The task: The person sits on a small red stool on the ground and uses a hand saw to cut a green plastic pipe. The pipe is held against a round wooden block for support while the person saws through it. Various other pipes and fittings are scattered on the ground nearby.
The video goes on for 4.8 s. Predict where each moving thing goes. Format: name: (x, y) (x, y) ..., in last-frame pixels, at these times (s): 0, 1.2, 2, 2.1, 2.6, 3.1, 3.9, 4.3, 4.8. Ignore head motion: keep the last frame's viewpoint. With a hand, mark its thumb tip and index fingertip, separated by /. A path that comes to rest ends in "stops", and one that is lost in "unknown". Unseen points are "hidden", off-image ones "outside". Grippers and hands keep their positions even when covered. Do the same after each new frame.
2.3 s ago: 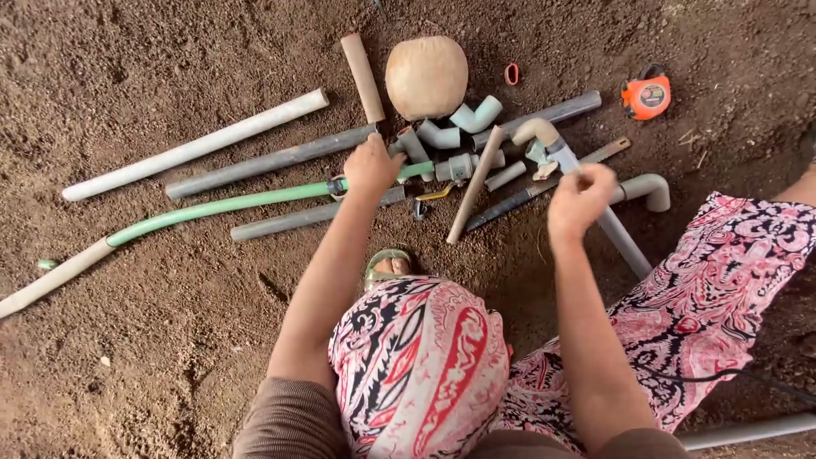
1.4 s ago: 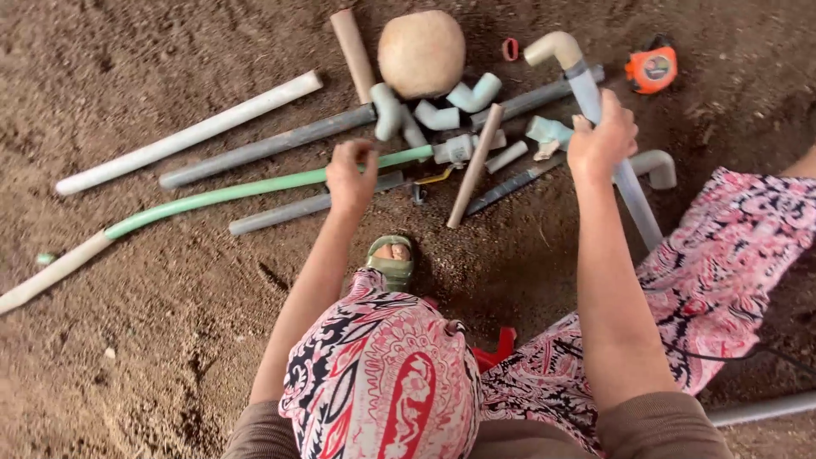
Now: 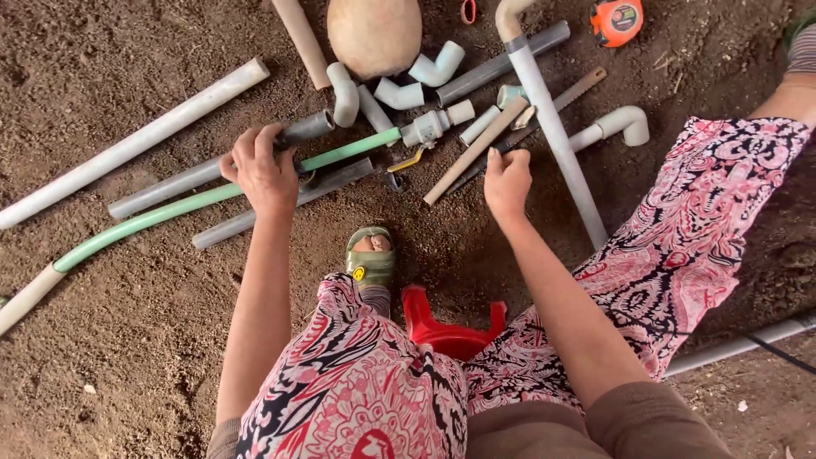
hand saw with black handle: (523, 131) (455, 100) (426, 81) (414, 51) (422, 77) (455, 67) (435, 112) (432, 116) (431, 86)
long white pipe: (127, 147) (127, 147) (127, 147) (127, 147) (127, 147) (127, 147) (127, 147) (124, 153) (219, 87)
long dark gray pipe: (223, 167) (274, 79) (275, 74) (275, 76) (275, 77) (273, 79) (224, 175) stops
left hand: (291, 145)/(276, 125) (381, 23)/(369, 5) (384, 16)/(365, 7) (386, 18)/(365, 9) (383, 16)/(368, 8) (371, 43)/(359, 6) (278, 120)/(266, 99) (220, 115)/(206, 98) (317, 51)/(325, 33)
right hand: (493, 152)/(504, 160) (466, 174)/(469, 146) (437, 91)/(430, 77) (423, 63)/(414, 49) (431, 92)/(420, 78) (457, 92)/(454, 74) (446, 142)/(445, 130) (444, 148)/(442, 133) (445, 130)/(444, 106)

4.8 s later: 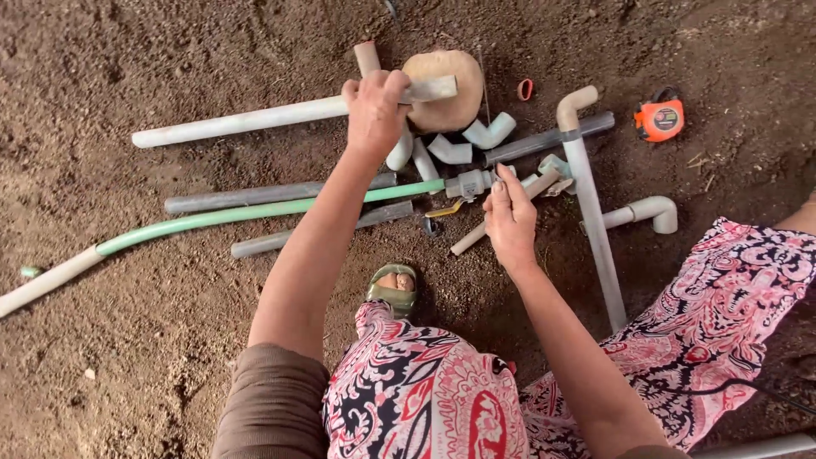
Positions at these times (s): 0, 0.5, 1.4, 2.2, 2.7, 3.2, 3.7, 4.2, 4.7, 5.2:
green pipe with beige end: (210, 218) (210, 218) (210, 218) (210, 218) (210, 218) (205, 207) (236, 113) (230, 128) (234, 119) (234, 117)
hand saw with black handle: (491, 147) (488, 136) (474, 121) (457, 148) (468, 158) (460, 166) (501, 126) (476, 137) (487, 122) (472, 125)
long white pipe: (293, 113) (308, 105) (309, 106) (304, 109) (231, 130) stops
left hand: (393, 101)/(404, 88) (454, 76)/(451, 66) (449, 82)/(445, 65) (418, 101)/(425, 84) (302, 160)/(297, 155) (303, 208)/(295, 192) (320, 93)/(337, 88) (418, 97)/(408, 75) (446, 69)/(447, 66) (448, 71)/(448, 67)
right hand: (497, 187)/(498, 165) (492, 169)/(491, 147) (475, 143)/(477, 127) (463, 202)/(467, 182) (475, 213)/(474, 193) (469, 208)/(467, 196) (507, 170)/(510, 150) (484, 180)/(486, 162) (492, 170)/(495, 149) (478, 167)/(482, 146)

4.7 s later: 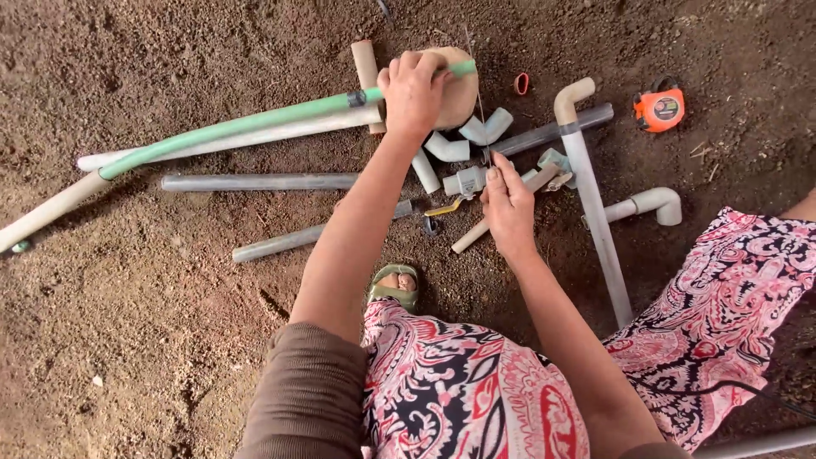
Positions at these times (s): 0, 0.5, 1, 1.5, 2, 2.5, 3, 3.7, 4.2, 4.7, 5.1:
hand saw with black handle: (485, 125) (469, 129) (472, 132) (471, 94) (476, 123) (468, 80) (473, 96) (477, 117) (468, 97) (465, 82) (472, 128)
right hand: (491, 174)/(494, 152) (476, 171)/(480, 149) (479, 176)/(482, 153) (475, 127)/(478, 106) (482, 170)/(485, 148) (470, 109)/(473, 92) (479, 142)/(480, 119) (482, 166)/(486, 144) (471, 134)/(476, 116) (465, 113)/(467, 96) (477, 173)/(478, 153)

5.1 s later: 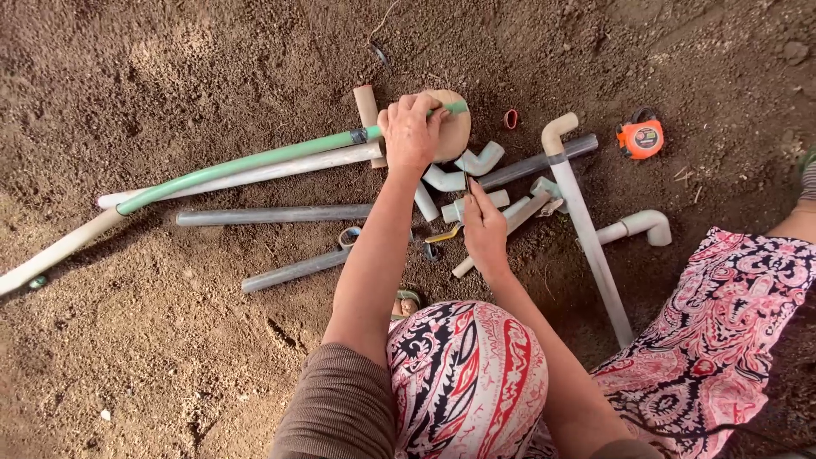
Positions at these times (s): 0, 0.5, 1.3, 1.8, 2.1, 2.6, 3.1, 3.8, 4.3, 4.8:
hand saw with black handle: (463, 159) (455, 117) (456, 122) (456, 127) (456, 128) (453, 121) (463, 159) (462, 161) (451, 119) (457, 138)
right hand: (470, 201)/(470, 182) (455, 139)/(461, 123) (459, 150)/(461, 133) (458, 155)/(461, 138) (459, 157)/(462, 141) (453, 141)/(458, 125) (470, 199)/(474, 179) (468, 202)/(471, 181) (452, 138)/(455, 121) (463, 171)/(463, 152)

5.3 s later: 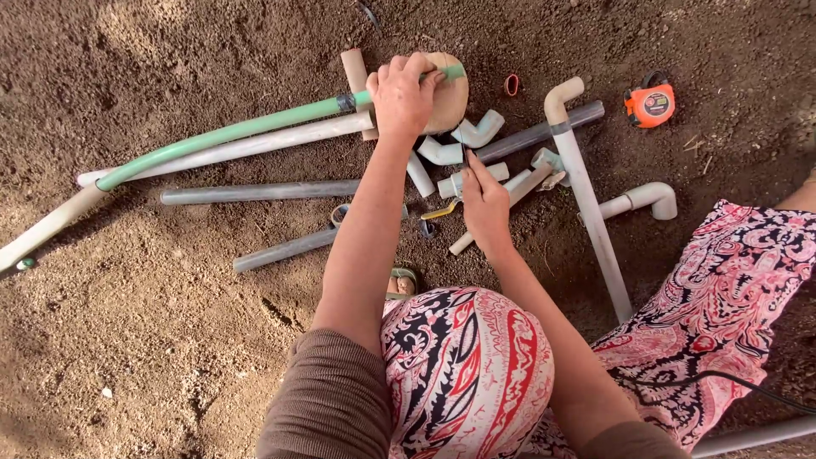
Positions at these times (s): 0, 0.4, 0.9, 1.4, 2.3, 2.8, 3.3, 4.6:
hand saw with black handle: (462, 131) (452, 90) (462, 135) (454, 95) (457, 124) (451, 84) (457, 126) (456, 116)
right hand: (466, 175)/(470, 153) (450, 108)/(452, 90) (469, 176)/(472, 156) (453, 117)/(457, 101) (461, 162)/(464, 140) (449, 106)/(454, 86) (464, 164)/(467, 143) (458, 151)/(462, 128)

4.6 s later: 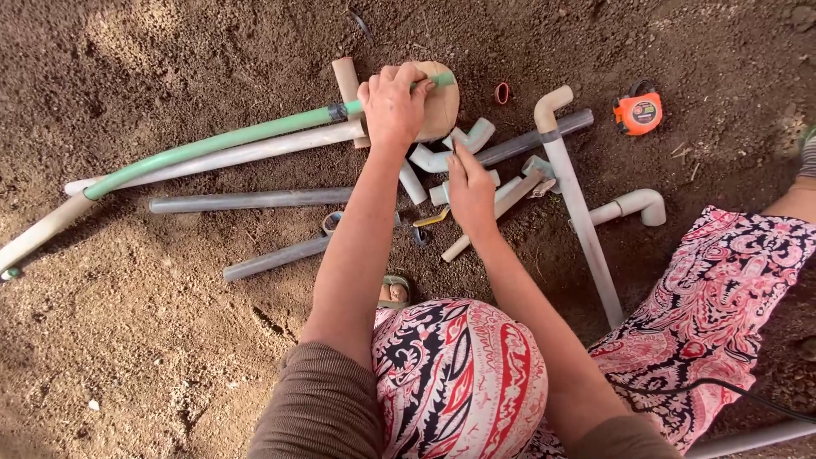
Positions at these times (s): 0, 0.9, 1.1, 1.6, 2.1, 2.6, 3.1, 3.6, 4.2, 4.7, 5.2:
hand saw with black handle: (449, 125) (453, 143) (447, 111) (448, 122) (443, 90) (450, 144) (444, 91) (452, 131) (441, 97) (449, 125) (448, 115)
right hand: (451, 159)/(455, 137) (460, 187)/(464, 163) (453, 149)/(456, 129) (450, 159)/(454, 138) (442, 103)/(437, 89) (456, 186)/(461, 165) (443, 114)/(445, 93) (460, 177)/(466, 146) (442, 122)/(444, 104) (456, 162)/(455, 138) (449, 153)/(456, 129)

